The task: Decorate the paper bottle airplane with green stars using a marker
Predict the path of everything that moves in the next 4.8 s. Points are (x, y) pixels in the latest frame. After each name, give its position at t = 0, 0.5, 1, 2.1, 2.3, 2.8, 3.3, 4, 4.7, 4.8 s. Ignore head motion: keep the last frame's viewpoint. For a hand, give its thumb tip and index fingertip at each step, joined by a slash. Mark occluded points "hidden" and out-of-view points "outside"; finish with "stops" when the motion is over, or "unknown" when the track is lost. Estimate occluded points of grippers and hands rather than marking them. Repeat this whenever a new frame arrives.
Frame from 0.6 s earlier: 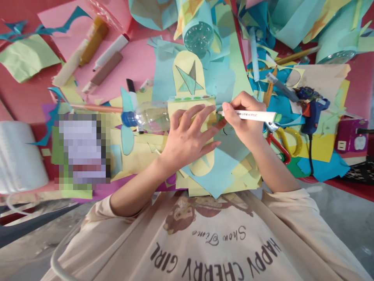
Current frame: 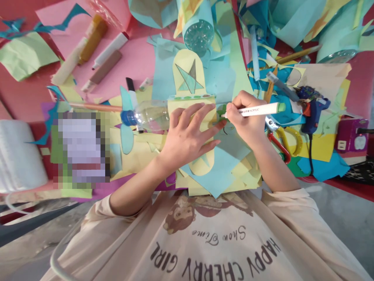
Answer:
plastic bottle airplane with paper wings: (183, 115) (184, 115) (184, 114) (181, 109) (182, 115) (182, 117) (186, 109) (200, 72) (198, 81) (198, 81)
white marker with green tip: (254, 111) (254, 111) (259, 109) (249, 98) (246, 109) (244, 112) (252, 104) (268, 81) (302, 99) (288, 102)
left hand: (218, 141)/(222, 125) (218, 141)/(223, 125) (216, 140)/(221, 126) (182, 117)/(197, 118) (194, 130)/(208, 121) (208, 134)/(214, 129) (202, 130)/(214, 126) (153, 86)/(153, 84) (152, 94)/(151, 91) (148, 95)/(146, 92)
right hand: (225, 104)/(236, 117) (226, 104)/(235, 117) (233, 98)/(238, 115) (227, 104)/(230, 83) (224, 126)/(225, 91) (227, 120)/(226, 97) (231, 122)/(233, 89) (249, 81)/(264, 62) (304, 76)/(289, 85) (282, 79)/(272, 91)

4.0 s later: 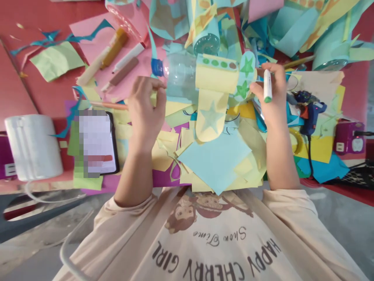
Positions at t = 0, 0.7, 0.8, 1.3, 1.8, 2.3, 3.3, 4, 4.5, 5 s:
plastic bottle airplane with paper wings: (207, 75) (205, 83) (205, 83) (205, 83) (205, 83) (205, 83) (205, 83) (216, 81) (265, 58) hidden
white marker with green tip: (267, 84) (296, 98) (284, 100) (237, 113) (232, 116) (229, 115) (228, 115) (166, 121) stops
left hand: (165, 87)/(165, 86) (161, 95)/(161, 93) (158, 97)/(156, 94) (194, 115)/(192, 110) (200, 118)/(198, 115) (198, 114)/(195, 114) (201, 114)/(197, 115) (150, 98)/(156, 101) (150, 97)/(157, 102) (159, 96)/(163, 83)
right hand: (251, 84)/(264, 68) (298, 79)/(285, 87) (279, 81)/(270, 92) (241, 104)/(228, 110) (228, 113)/(222, 112) (225, 113)/(220, 112) (222, 115)/(217, 112) (243, 101)/(250, 67) (287, 80)/(309, 33) (287, 40)/(274, 34)

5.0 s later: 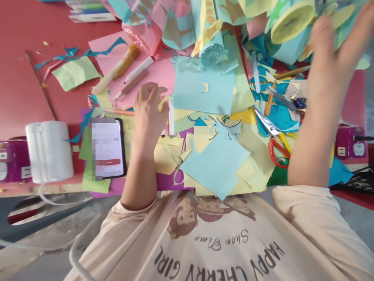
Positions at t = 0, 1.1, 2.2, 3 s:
large light green paper sheet: (241, 90) (235, 90) (249, 103) (252, 113)
left hand: (165, 103)/(170, 91) (199, 122)/(197, 105) (234, 162)/(242, 135) (179, 94)/(178, 97)
right hand: (284, 54)/(271, 49) (241, 103)/(233, 105) (269, 139)/(262, 138) (359, 115)/(305, 87)

